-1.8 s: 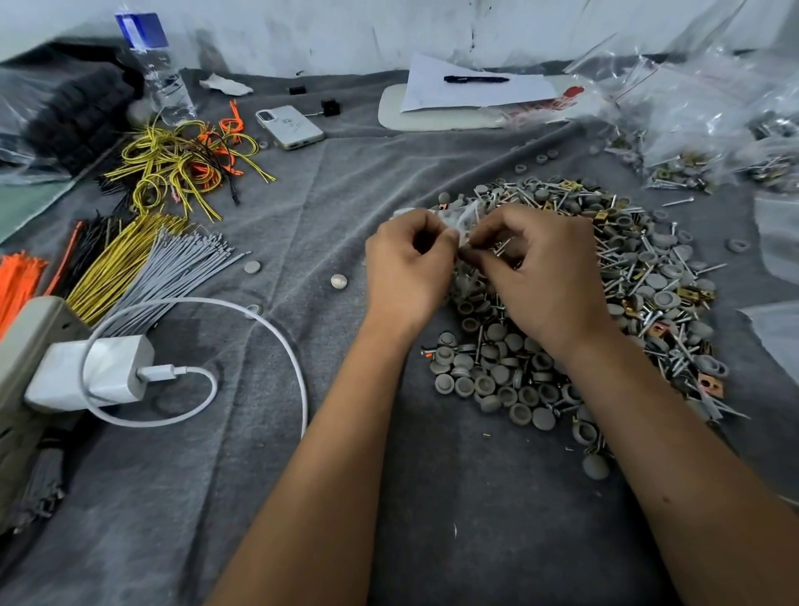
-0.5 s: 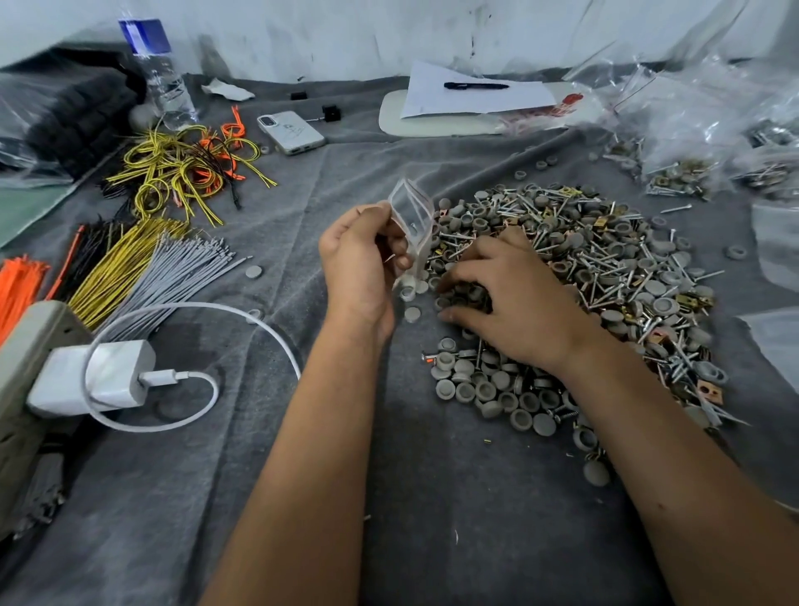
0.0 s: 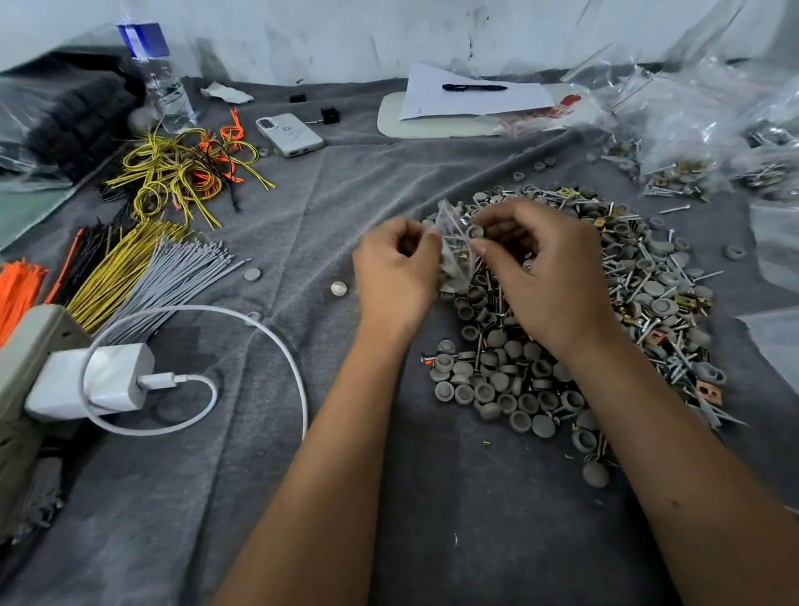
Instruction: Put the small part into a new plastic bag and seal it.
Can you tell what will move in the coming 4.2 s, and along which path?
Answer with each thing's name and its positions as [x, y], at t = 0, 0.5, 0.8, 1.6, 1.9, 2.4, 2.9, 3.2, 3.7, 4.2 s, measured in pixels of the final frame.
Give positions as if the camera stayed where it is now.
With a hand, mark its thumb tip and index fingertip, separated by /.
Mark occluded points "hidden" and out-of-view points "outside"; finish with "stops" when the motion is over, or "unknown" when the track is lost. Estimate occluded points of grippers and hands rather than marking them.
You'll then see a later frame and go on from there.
small clear zip bag: [452, 250] [462, 256] [442, 248] [435, 244] [467, 259] [467, 257] [461, 247] [460, 224] [338, 209] [465, 259]
round gray plastic cap: [476, 232] [465, 250] hidden hidden hidden hidden hidden hidden hidden hidden
left hand: [433, 231]/[437, 250] [445, 238]/[450, 261] [420, 226]/[431, 245] [413, 233]/[423, 247] [453, 245]/[456, 262] [450, 238]/[457, 258] [448, 232]/[454, 250] [424, 209]/[432, 231] [317, 190]/[309, 203] [446, 246]/[449, 268]
right hand: [477, 241]/[479, 217] [473, 264]/[470, 245] [473, 248]/[469, 231] [469, 256]/[480, 247] [477, 249]/[475, 234] [478, 247]/[478, 233] [469, 250]/[485, 225] [493, 216]/[508, 195] [493, 269]/[492, 258] [485, 274]/[502, 269]

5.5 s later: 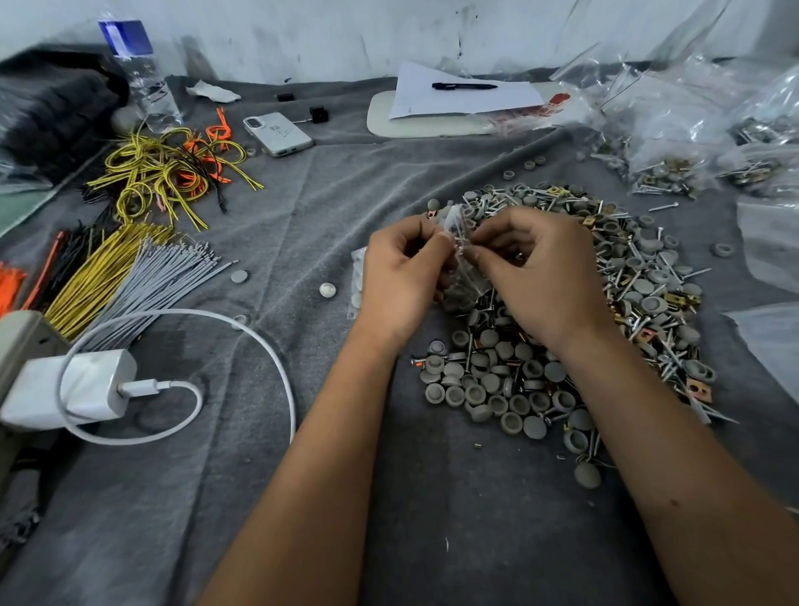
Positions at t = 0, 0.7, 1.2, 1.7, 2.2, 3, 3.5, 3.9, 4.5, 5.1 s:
small clear zip bag: [458, 256] [445, 250] [450, 250] [464, 259] [457, 256] [439, 245] [448, 246] [463, 256] stops
left hand: [439, 242]/[446, 262] [428, 232]/[435, 248] [428, 235]/[438, 251] [445, 247]/[450, 263] [439, 231]/[445, 251] [416, 234]/[425, 244] [426, 236]/[436, 250] [439, 247]/[444, 263] [441, 247]/[448, 260] [441, 234]/[444, 256]
right hand: [468, 250]/[470, 238] [474, 263]/[499, 267] [472, 260]/[490, 264] [481, 218]/[484, 212] [465, 241]/[465, 229] [476, 276]/[490, 244] [488, 221]/[493, 217] [492, 213]/[496, 207] [506, 208]/[512, 208] [477, 226]/[479, 219]

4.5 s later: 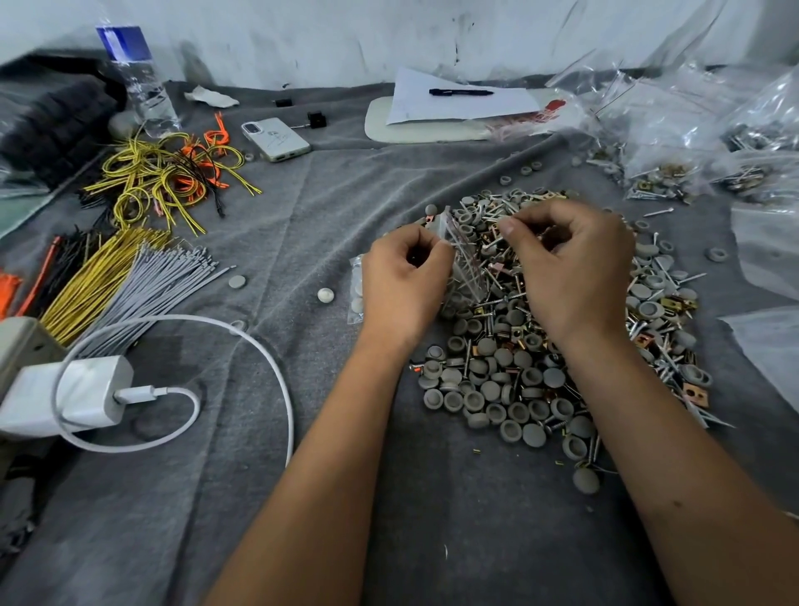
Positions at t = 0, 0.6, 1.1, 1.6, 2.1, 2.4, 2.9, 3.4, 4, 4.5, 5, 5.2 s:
small clear zip bag: [461, 260] [456, 260] [400, 241] [460, 256] [466, 259] [464, 256] [445, 247] [382, 230] [467, 259] [460, 250] [453, 247] [451, 247]
left hand: [439, 252]/[446, 265] [438, 240]/[442, 261] [382, 215]/[387, 228] [434, 247]/[439, 265] [444, 249]/[449, 267] [444, 243]/[446, 264] [425, 232]/[432, 247] [369, 216]/[365, 223] [442, 253]/[447, 270] [446, 236]/[454, 252] [434, 236]/[442, 247] [434, 237]/[444, 247]
right hand: [503, 214]/[510, 214] [475, 231]/[476, 224] [482, 267]/[497, 258] [490, 227]/[484, 223] [479, 243]/[478, 231] [478, 240]/[482, 230] [482, 258]/[487, 250] [490, 239]/[494, 239] [480, 240]/[490, 237] [465, 239]/[482, 236] [474, 294]/[480, 296] [493, 346]/[485, 330]

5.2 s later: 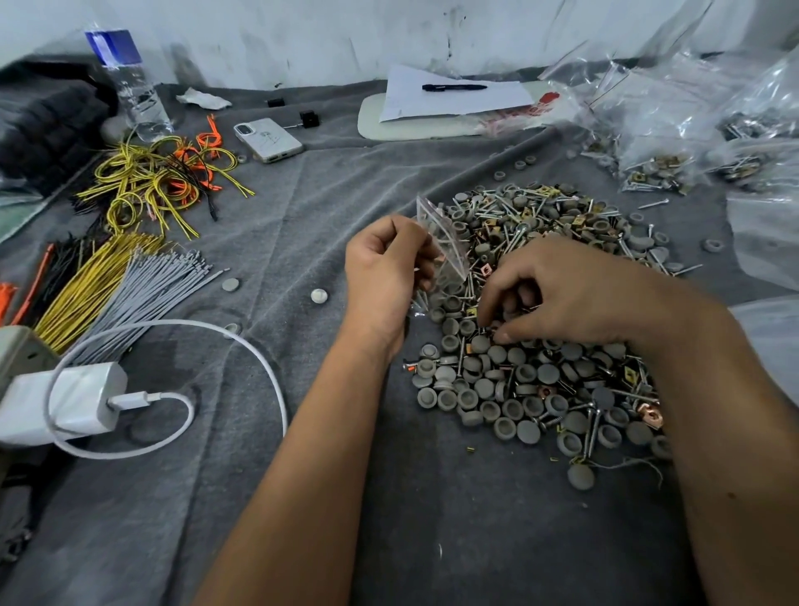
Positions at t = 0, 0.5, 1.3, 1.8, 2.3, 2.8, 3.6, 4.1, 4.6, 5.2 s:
small clear zip bag: [442, 245] [453, 249] [459, 252] [450, 251] [447, 251] [454, 254] [453, 254] [462, 258] [465, 255] [439, 252]
left hand: [425, 235]/[434, 245] [433, 239]/[442, 253] [440, 246]/[449, 257] [431, 238]/[437, 251] [429, 237]/[435, 251] [429, 243]/[432, 260] [427, 244]/[428, 262] [434, 248]/[436, 265] [442, 243]/[444, 262] [419, 233]/[424, 246]
right hand: [487, 343]/[478, 328] [496, 247]/[491, 238] [492, 257]/[475, 237] [497, 248]/[488, 245] [499, 247]/[483, 245] [504, 259]/[475, 256] [495, 265]/[482, 258] [489, 234]/[486, 215] [486, 238]/[481, 221] [460, 317]/[458, 293]

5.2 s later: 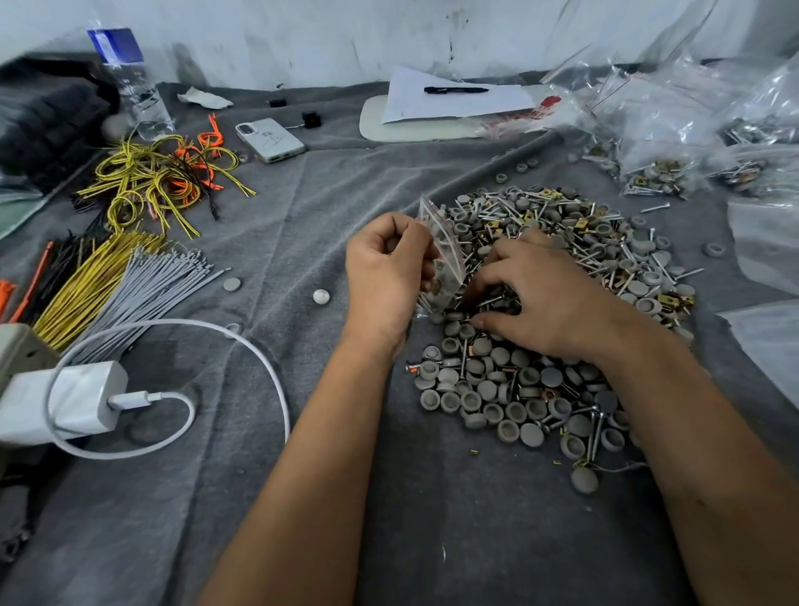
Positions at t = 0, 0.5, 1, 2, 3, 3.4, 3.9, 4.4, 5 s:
small clear zip bag: [442, 254] [444, 243] [460, 245] [448, 248] [456, 255] [454, 252] [434, 247] [436, 250] [458, 254]
thin silver screw: hidden hidden [500, 226] [474, 238] [458, 239] hidden hidden hidden hidden
left hand: [423, 234]/[428, 248] [425, 234]/[430, 246] [435, 250]/[439, 263] [464, 231]/[445, 265] [437, 237]/[449, 257] [428, 231]/[446, 256] [408, 226]/[427, 247] [413, 227]/[430, 249] [437, 235]/[452, 257]
right hand: [463, 319]/[460, 295] [476, 272]/[479, 266] [502, 229]/[502, 215] [472, 242]/[471, 232] [468, 245]/[472, 231] [480, 227]/[486, 223] [484, 278]/[482, 263] [493, 337]/[491, 327] [483, 241]/[472, 221]

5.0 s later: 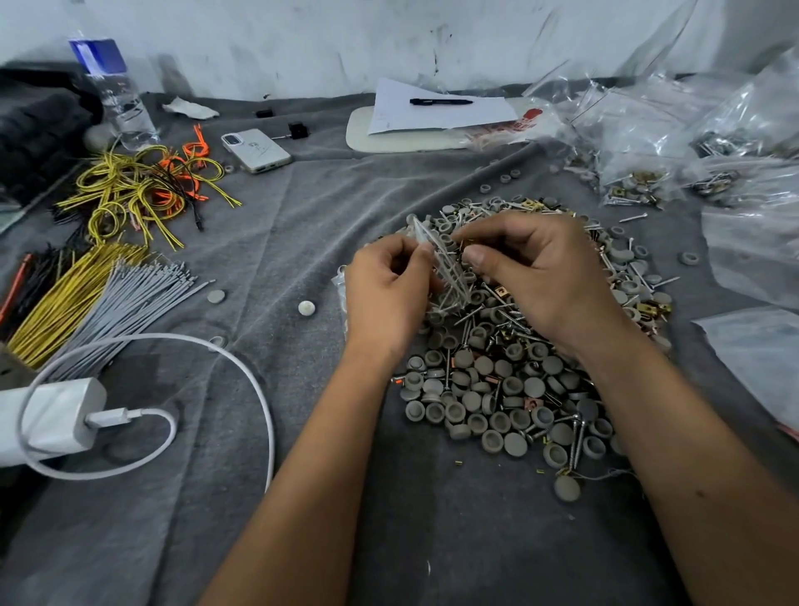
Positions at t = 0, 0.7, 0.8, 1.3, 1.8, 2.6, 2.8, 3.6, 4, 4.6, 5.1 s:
small clear zip bag: [442, 265] [447, 266] [446, 266] [448, 265] [450, 265] [442, 263] [444, 265] [454, 266] [428, 250] [451, 266] [452, 262]
left hand: [421, 246]/[436, 268] [424, 247]/[432, 271] [425, 247]/[433, 271] [428, 246]/[435, 271] [439, 247]/[445, 273] [420, 240]/[431, 266] [422, 243]/[433, 270] [434, 247]/[442, 274] [408, 233]/[422, 253] [438, 254]/[438, 283] [442, 249]/[447, 277]
right hand: [466, 252]/[454, 233] [465, 251]/[460, 235] [469, 252]/[461, 231] [463, 267]/[465, 251] [461, 268]/[456, 254] [490, 294]/[498, 283] [496, 265]/[499, 259] [463, 258]/[456, 243] [488, 247]/[474, 222] [480, 245]/[475, 232] [466, 270]/[464, 249]

